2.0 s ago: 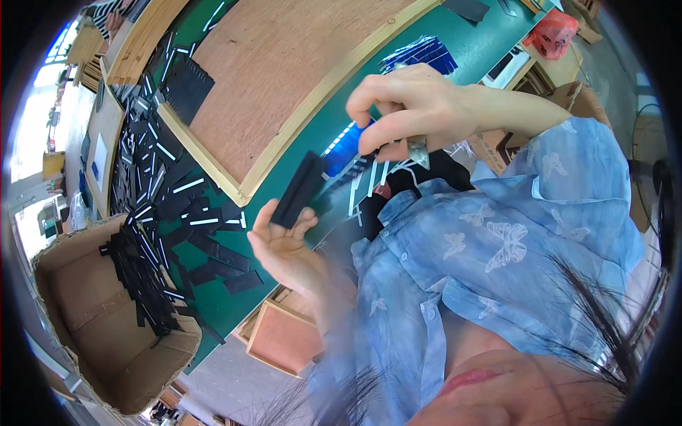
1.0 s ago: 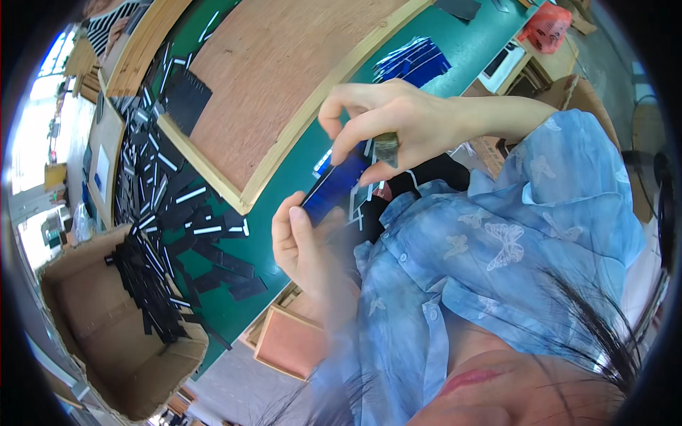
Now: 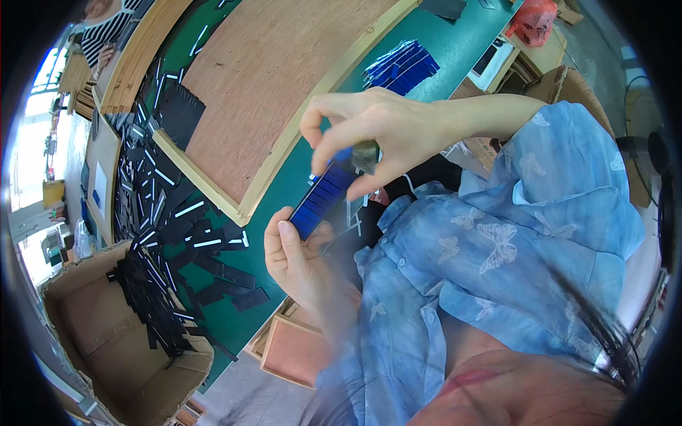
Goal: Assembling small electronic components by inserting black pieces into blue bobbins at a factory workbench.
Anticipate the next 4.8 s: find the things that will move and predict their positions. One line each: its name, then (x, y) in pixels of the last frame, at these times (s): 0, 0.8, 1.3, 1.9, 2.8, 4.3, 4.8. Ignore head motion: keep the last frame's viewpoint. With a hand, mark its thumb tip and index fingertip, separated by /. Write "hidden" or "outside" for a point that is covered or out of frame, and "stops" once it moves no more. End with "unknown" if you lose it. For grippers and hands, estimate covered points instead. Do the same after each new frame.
black rectangular backing board: (314, 196) (293, 192) (199, 126) (192, 134) hidden hidden hidden
black rectangular backing board: (250, 299) (250, 299) (250, 299) (250, 299) (291, 274) (288, 216) (321, 190)
shiny blue cell strip: (322, 199) (298, 193) hidden hidden hidden hidden hidden
shiny blue cell strip: hidden hidden (343, 158) (343, 158) hidden (339, 158) (328, 198)
small metal blade tool: (365, 157) (326, 115) (208, 107) (201, 110) (290, 245) (387, 133) (390, 155)
left hand: (276, 223)/(287, 207) (261, 222)/(268, 215) (237, 243)/(261, 206) (265, 272)/(245, 264) (252, 318)/(231, 314) (249, 259)/(264, 229) (255, 250)/(292, 205)
right hand: (359, 193)/(334, 173) (309, 163)/(299, 156) (213, 115)/(205, 108) (205, 117)/(195, 111) (294, 275)/(278, 257) (374, 130)/(353, 128) (372, 172)/(345, 165)

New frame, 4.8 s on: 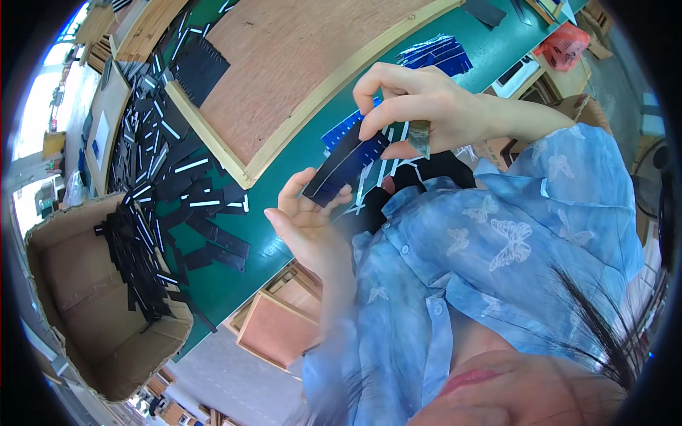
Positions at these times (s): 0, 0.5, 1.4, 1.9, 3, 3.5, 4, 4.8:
black rectangular backing board: (335, 164) (337, 161) (331, 170) (331, 172) (330, 189) (324, 159) (221, 88) (211, 89)
shiny blue cell strip: (348, 168) (346, 170) (343, 174) (341, 176) (337, 193) (328, 163) hidden hidden
small metal blade tool: (419, 136) (414, 137) (403, 145) (402, 150) (334, 130) (377, 94) (232, 70) (223, 67)
left hand: (261, 212)/(306, 171) (277, 199)/(310, 171) (291, 187)/(306, 171) (289, 190)/(303, 174) (299, 193)/(308, 175) (273, 185)/(282, 176) (250, 207)/(267, 175) (255, 230)/(238, 229)
right hand: (396, 151)/(375, 137) (392, 159)/(370, 139) (384, 171)/(368, 151) (381, 177)/(364, 156) (331, 164)/(329, 125) (349, 143)/(345, 134) (237, 82)/(227, 69) (227, 72)/(218, 63)

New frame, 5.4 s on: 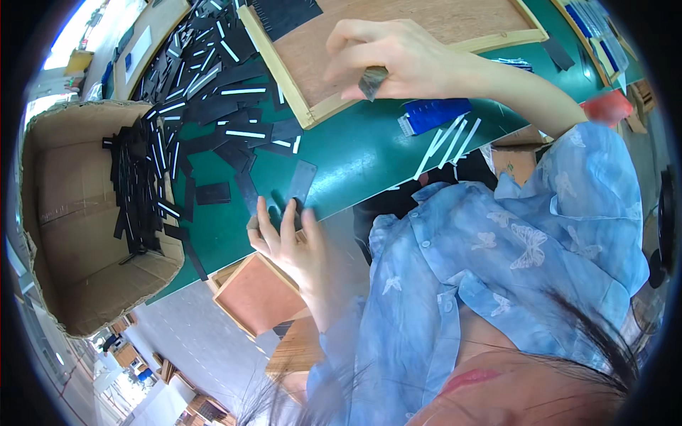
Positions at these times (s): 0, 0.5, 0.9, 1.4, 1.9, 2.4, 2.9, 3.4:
black rectangular backing board: (299, 185) (355, 182) (372, 167) (344, 149) (351, 148) (396, 132) (416, 129) (419, 127)
shiny blue cell strip: (438, 114) (438, 114) (438, 114) (438, 114) (451, 109) (460, 136) (458, 134) (448, 131)
small metal blade tool: (372, 82) (388, 156) (441, 71) (466, 127) (478, 100) (496, 134) (499, 129) (496, 126)
white adhesive liner strip: hidden (352, 186) (374, 164) hidden hidden hidden hidden hidden
left hand: (303, 213)/(290, 203) (326, 199)/(318, 187) (350, 156)/(357, 138) (312, 161)/(316, 146) (318, 165)/(323, 147) (324, 149)/(363, 129) (339, 149)/(387, 130) (361, 136)/(393, 124)
right hand: (355, 95)/(338, 80) (383, 177)/(367, 160) (401, 162)/(401, 141) (452, 185)/(448, 177) (467, 115)/(458, 93) (472, 133)/(468, 117) (472, 137)/(468, 112) (471, 138)/(466, 112)

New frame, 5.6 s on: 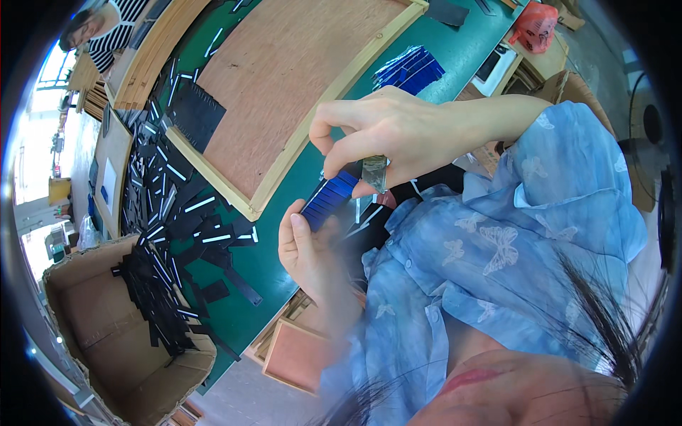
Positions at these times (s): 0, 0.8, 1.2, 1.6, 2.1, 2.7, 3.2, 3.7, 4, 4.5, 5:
black rectangular backing board: hidden hidden (320, 198) (321, 197) (319, 199) (319, 200) (319, 202) (313, 202) (318, 194) (325, 189) (354, 173)
shiny blue cell strip: (329, 199) (327, 204) (327, 204) (328, 203) (325, 205) (325, 205) (325, 208) (404, 91) (416, 85) (411, 82) hidden
small metal blade tool: (374, 174) (371, 176) (370, 177) (370, 180) (366, 184) (366, 172) (366, 175) (433, 84) (454, 57) (440, 69) (409, 112)
right hand: (366, 188)/(345, 174) (362, 198)/(345, 180) (362, 196)/(345, 179) (363, 193)/(346, 178) (362, 194)/(345, 179) (357, 200)/(341, 180) (358, 199)/(343, 182) (435, 97)/(418, 78) (445, 76)/(432, 60) (433, 83)/(425, 67) (397, 139)/(395, 114)

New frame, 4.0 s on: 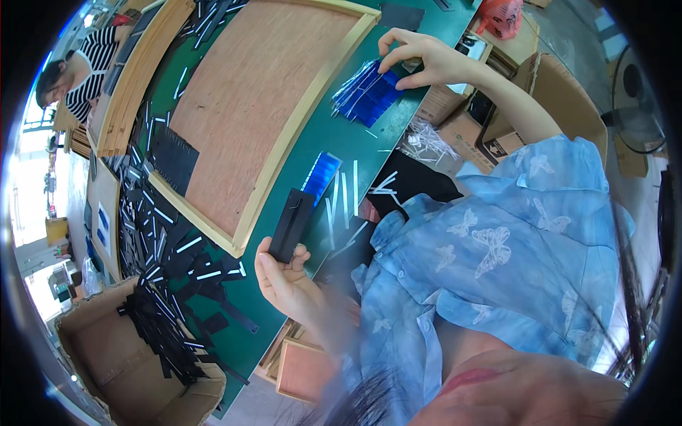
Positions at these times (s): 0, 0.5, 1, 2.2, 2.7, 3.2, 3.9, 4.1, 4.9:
black rectangular backing board: (291, 226) (297, 221) (320, 203) (304, 235) (284, 242) (273, 253) (280, 236) (302, 221) (302, 216)
shiny blue cell strip: (322, 177) (322, 177) (322, 177) (322, 177) (322, 177) (314, 187) (316, 221) (310, 231) (305, 225)
small metal blade tool: (411, 64) (399, 80) (364, 136) (351, 175) (374, 137) (349, 152) (383, 185) (363, 185) (355, 178)
left hand: (258, 256)/(268, 238) (266, 252)/(272, 231) (286, 227)/(294, 210) (275, 266)/(280, 249) (260, 273)/(261, 254) (253, 286)/(258, 267) (243, 287)/(261, 249) (249, 279)/(275, 235) (258, 269)/(286, 230)
right hand: (405, 86)/(389, 72) (393, 95)/(383, 81) (356, 165)/(350, 140) (345, 200)/(342, 192) (364, 163)/(346, 151) (343, 164)/(325, 159) (356, 176)/(334, 187) (348, 198)/(323, 200) (346, 204)/(317, 197)

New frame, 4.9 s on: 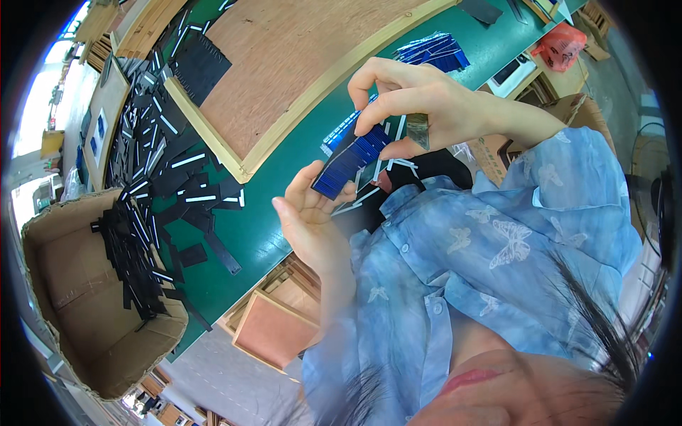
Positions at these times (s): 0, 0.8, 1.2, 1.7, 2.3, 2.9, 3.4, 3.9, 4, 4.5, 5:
black rectangular backing board: (340, 154) (341, 158) (339, 161) (341, 159) (340, 160) (339, 162) (276, 142) (205, 91) (204, 92) hidden hidden
black rectangular backing board: (223, 253) (223, 253) (223, 253) (223, 253) (223, 253) (223, 253) (223, 253) (223, 253) (223, 253) (225, 257) (281, 201)
small metal blade tool: (418, 130) (411, 133) (409, 137) (413, 137) (408, 137) (390, 95) (302, 110) (216, 72) (215, 73) (224, 97) (322, 197)
left hand: (271, 201)/(313, 167) (298, 180)/(310, 164) (295, 183)/(308, 166) (297, 181)/(310, 164) (293, 183)/(307, 167) (304, 189)/(303, 171) (244, 170)/(284, 138) (244, 213)/(249, 189) (251, 213)/(251, 193) (233, 265)/(225, 270) (253, 214)/(254, 185)
right hand: (395, 155)/(373, 135) (388, 161)/(373, 142) (388, 165)/(370, 144) (390, 167)/(374, 145) (390, 165)/(372, 141) (362, 136)/(374, 114) (295, 169)/(262, 147) (224, 82)/(212, 74) (222, 83)/(211, 75) (224, 136)/(209, 126) (314, 192)/(278, 180)

